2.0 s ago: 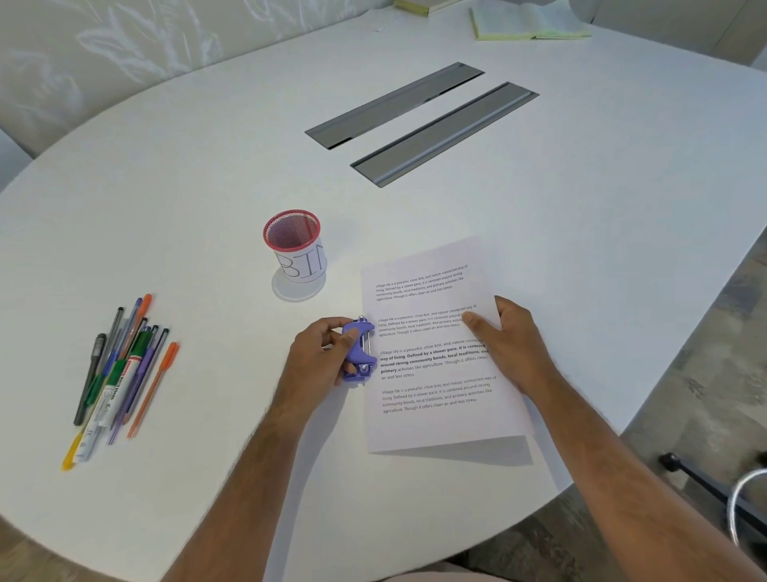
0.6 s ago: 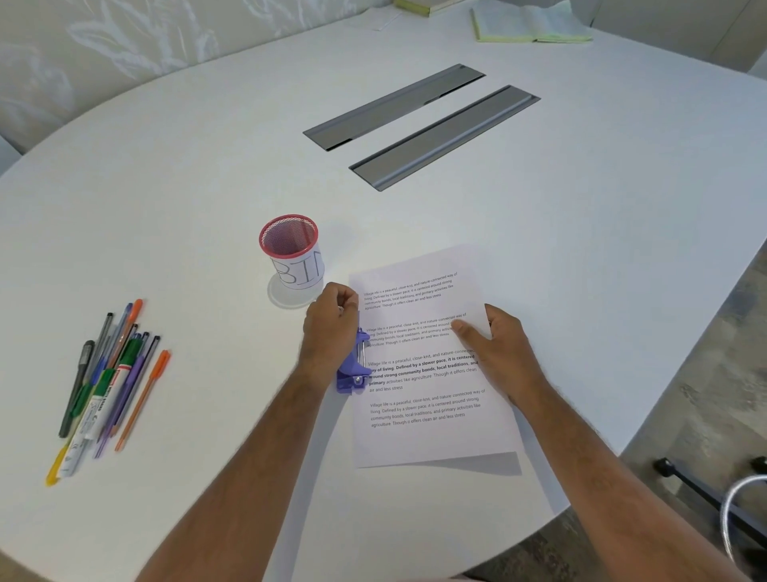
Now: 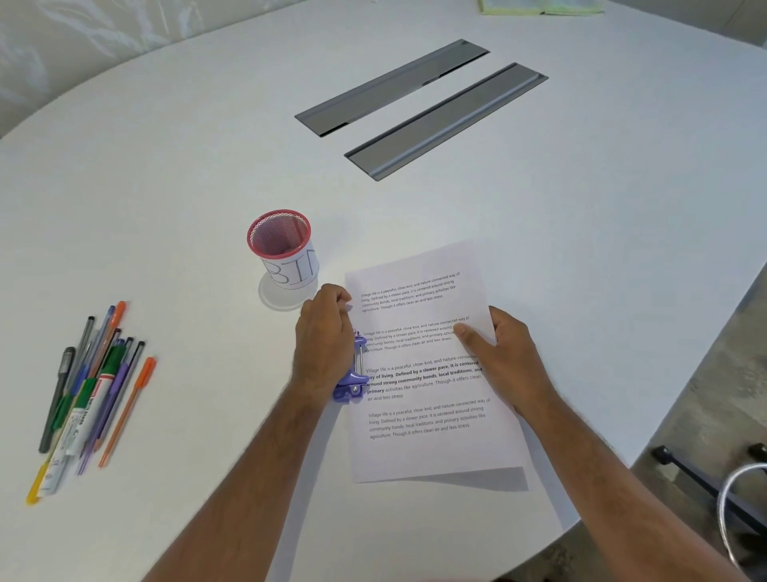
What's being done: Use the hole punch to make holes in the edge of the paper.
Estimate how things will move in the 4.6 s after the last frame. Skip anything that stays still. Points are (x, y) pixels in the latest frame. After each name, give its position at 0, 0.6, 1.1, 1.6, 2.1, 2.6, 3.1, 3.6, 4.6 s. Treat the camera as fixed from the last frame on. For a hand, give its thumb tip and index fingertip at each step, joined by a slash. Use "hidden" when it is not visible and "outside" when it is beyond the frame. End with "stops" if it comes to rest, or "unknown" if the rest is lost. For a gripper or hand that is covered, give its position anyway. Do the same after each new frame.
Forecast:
printed white paper sheet: (427, 361) (428, 358) (427, 357) (428, 361) (430, 360) (430, 361) (430, 361) (432, 361) (473, 349)
purple hole punch: (355, 370) (355, 368) (355, 368) (355, 368) (355, 370) (356, 369) (350, 363) (344, 361) (208, 373)
left hand: (333, 309)/(347, 302) (332, 317)/(349, 314) (332, 323)/(346, 320) (332, 323)/(345, 324) (338, 303)/(348, 300) (351, 316)/(348, 312) (336, 343)/(335, 340) (331, 340)/(327, 334) (185, 355)/(186, 344)
right hand: (460, 324)/(458, 317) (460, 323)/(458, 317) (461, 324)/(458, 319) (461, 324)/(457, 318) (462, 327)/(460, 320) (463, 327)/(460, 321) (463, 328)/(460, 322) (465, 329)/(462, 321) (509, 320)/(504, 311)

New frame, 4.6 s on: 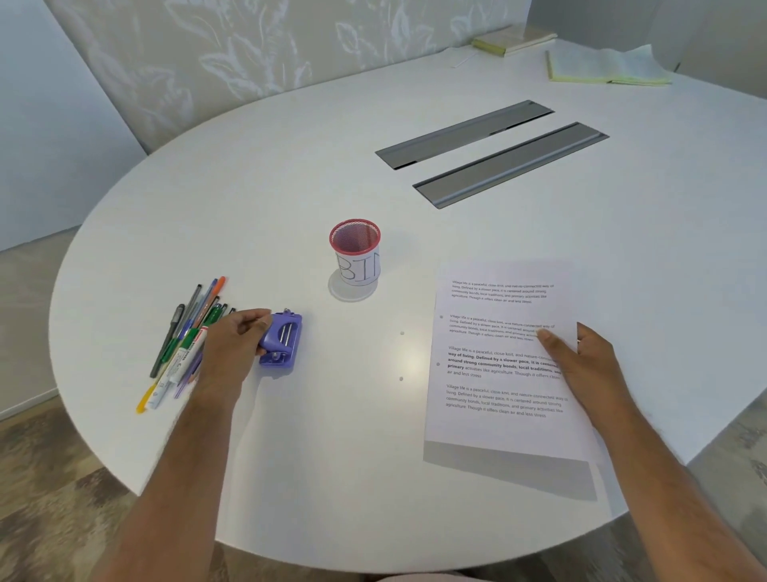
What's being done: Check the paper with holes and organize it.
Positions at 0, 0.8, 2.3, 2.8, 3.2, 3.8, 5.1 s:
printed white paper sheet: (508, 354) (489, 332) (570, 250) (549, 272) (538, 269) (550, 306) (559, 247)
left hand: (268, 320)/(270, 312) (394, 295)/(398, 295) (513, 217)/(491, 146) (484, 246)/(477, 239) (454, 254)/(455, 235) (473, 302)/(470, 287) (496, 251)/(494, 239)
right hand: (544, 331)/(541, 324) (535, 306)/(528, 291) (640, 250)/(644, 253) (632, 264)/(656, 267) (644, 278)/(645, 252) (626, 309)/(631, 297) (616, 247)/(712, 193)

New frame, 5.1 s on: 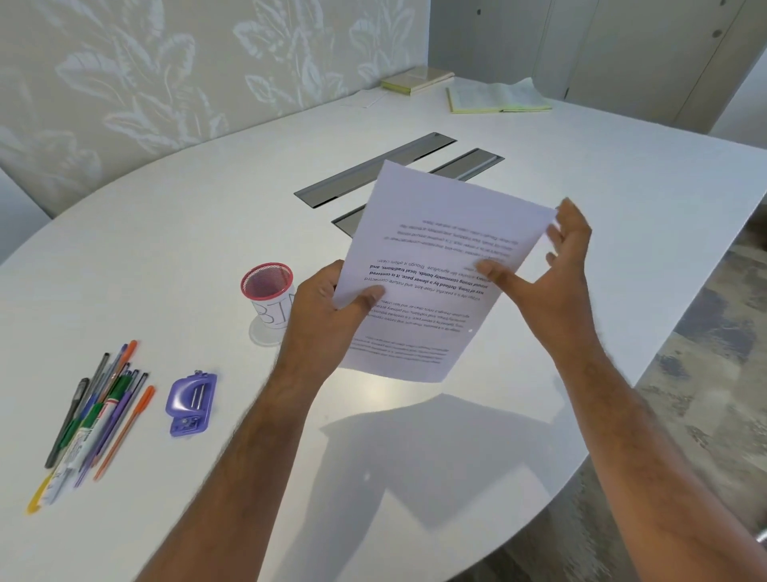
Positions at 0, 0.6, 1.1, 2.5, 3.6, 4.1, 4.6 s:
printed white paper sheet: (434, 271) (429, 293) (426, 293) (393, 289) (433, 290) (405, 250) (435, 274)
left hand: (378, 283)/(376, 272) (383, 308)/(379, 292) (383, 315)/(383, 297) (328, 280)/(322, 270) (364, 308)/(362, 293) (355, 311)/(348, 285) (339, 320)/(341, 311)
right hand: (479, 266)/(549, 209) (474, 288)/(480, 270) (470, 299)/(472, 281) (502, 279)/(521, 279) (500, 285)/(516, 270) (449, 303)/(458, 290) (478, 288)/(474, 274)

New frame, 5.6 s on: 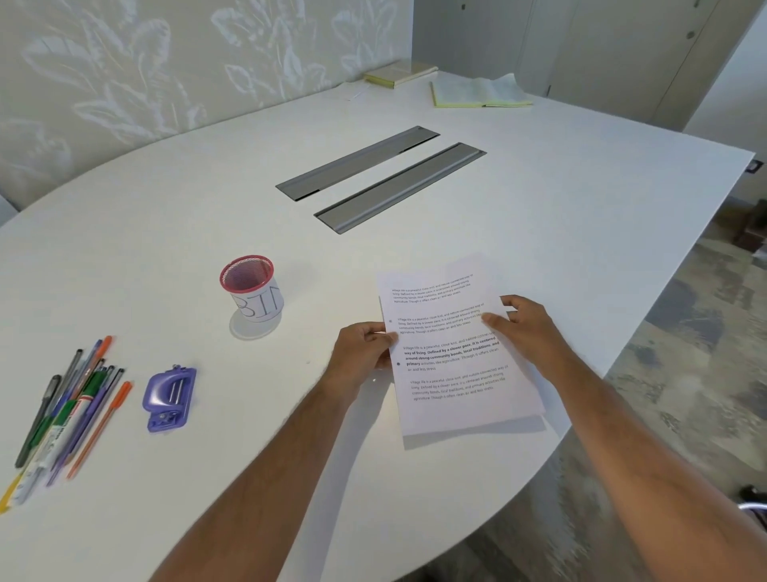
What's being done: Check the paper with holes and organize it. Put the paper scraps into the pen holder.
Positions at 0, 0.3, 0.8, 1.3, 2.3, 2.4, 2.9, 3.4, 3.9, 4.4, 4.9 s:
printed white paper sheet: (454, 346) (457, 347) (450, 352) (414, 347) stops
tiny paper scrap: hidden hidden hidden hidden (304, 364) (304, 364) (308, 355) (305, 317) (248, 252) (241, 256) (238, 257)
tiny paper scrap: hidden hidden hidden hidden (306, 409) (306, 408) (306, 406) (277, 360) (216, 259) (228, 258) (232, 258)
left hand: (393, 338)/(398, 334) (399, 342)/(404, 336) (395, 333)/(385, 341) (313, 353)/(318, 347) (306, 402)/(296, 405) (305, 398)/(299, 401) (298, 397)/(304, 405) (266, 356)/(273, 357) (207, 265)/(214, 258) (226, 260)/(219, 253) (230, 262)/(222, 253)
right hand: (483, 315)/(489, 308) (486, 314)/(493, 301) (487, 313)/(497, 303) (413, 334)/(412, 332) (304, 360)/(304, 363) (305, 358)/(305, 362) (311, 349)/(314, 354) (309, 312)/(306, 321) (255, 247)/(256, 255) (250, 261)/(252, 257) (252, 262)/(244, 261)

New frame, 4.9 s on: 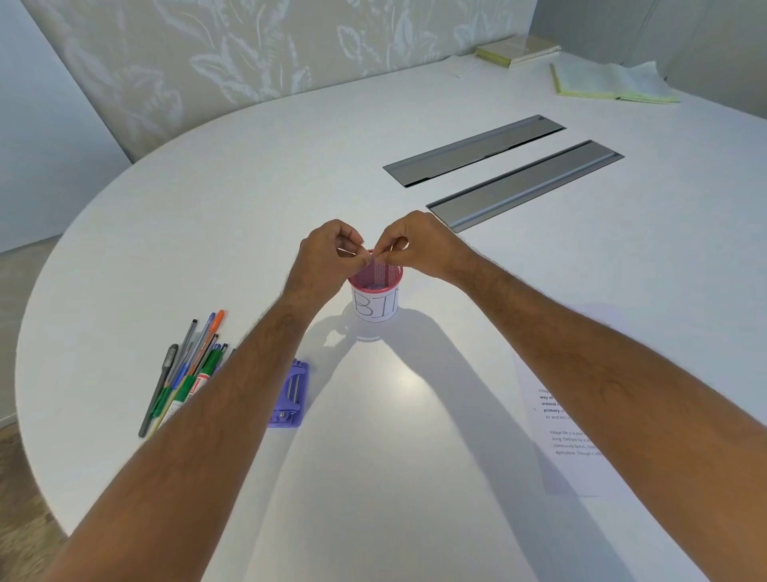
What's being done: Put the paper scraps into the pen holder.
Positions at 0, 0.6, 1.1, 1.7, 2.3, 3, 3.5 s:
left hand: (365, 258)/(358, 247) (366, 253)/(359, 241) (365, 255)/(362, 245) (366, 251)/(363, 244) (367, 251)/(362, 236) (352, 247)/(365, 230) (369, 252)/(362, 241)

